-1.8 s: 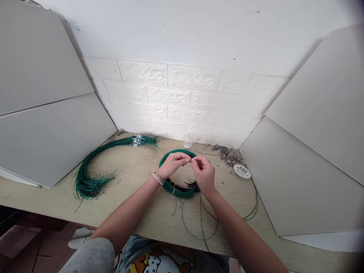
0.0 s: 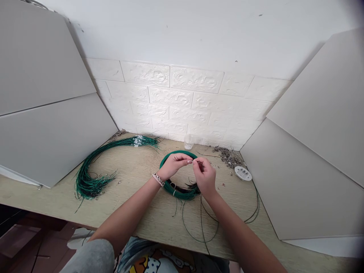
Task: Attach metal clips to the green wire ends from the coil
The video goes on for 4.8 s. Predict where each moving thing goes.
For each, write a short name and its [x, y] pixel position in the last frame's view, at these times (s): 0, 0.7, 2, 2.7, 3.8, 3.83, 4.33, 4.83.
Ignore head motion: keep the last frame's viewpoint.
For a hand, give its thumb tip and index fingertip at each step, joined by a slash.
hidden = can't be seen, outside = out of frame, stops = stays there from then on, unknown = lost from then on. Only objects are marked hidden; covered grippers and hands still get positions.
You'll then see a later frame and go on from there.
left hand: [193, 162]/[193, 162] [193, 162]/[193, 162] [186, 153]/[183, 156] [191, 158]/[190, 162] [191, 161]/[193, 166] [191, 161]/[192, 166] [193, 162]/[191, 166] [189, 157]/[187, 161]

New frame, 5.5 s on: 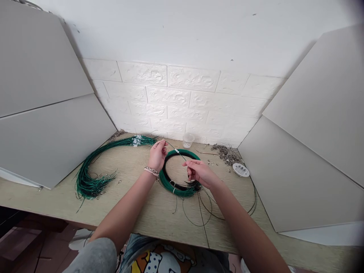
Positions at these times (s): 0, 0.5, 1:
single thin green wire: [208, 220] [186, 162] [249, 159]
left hand: [166, 141]/[165, 144] [138, 127]/[139, 131] [213, 108]/[211, 112]

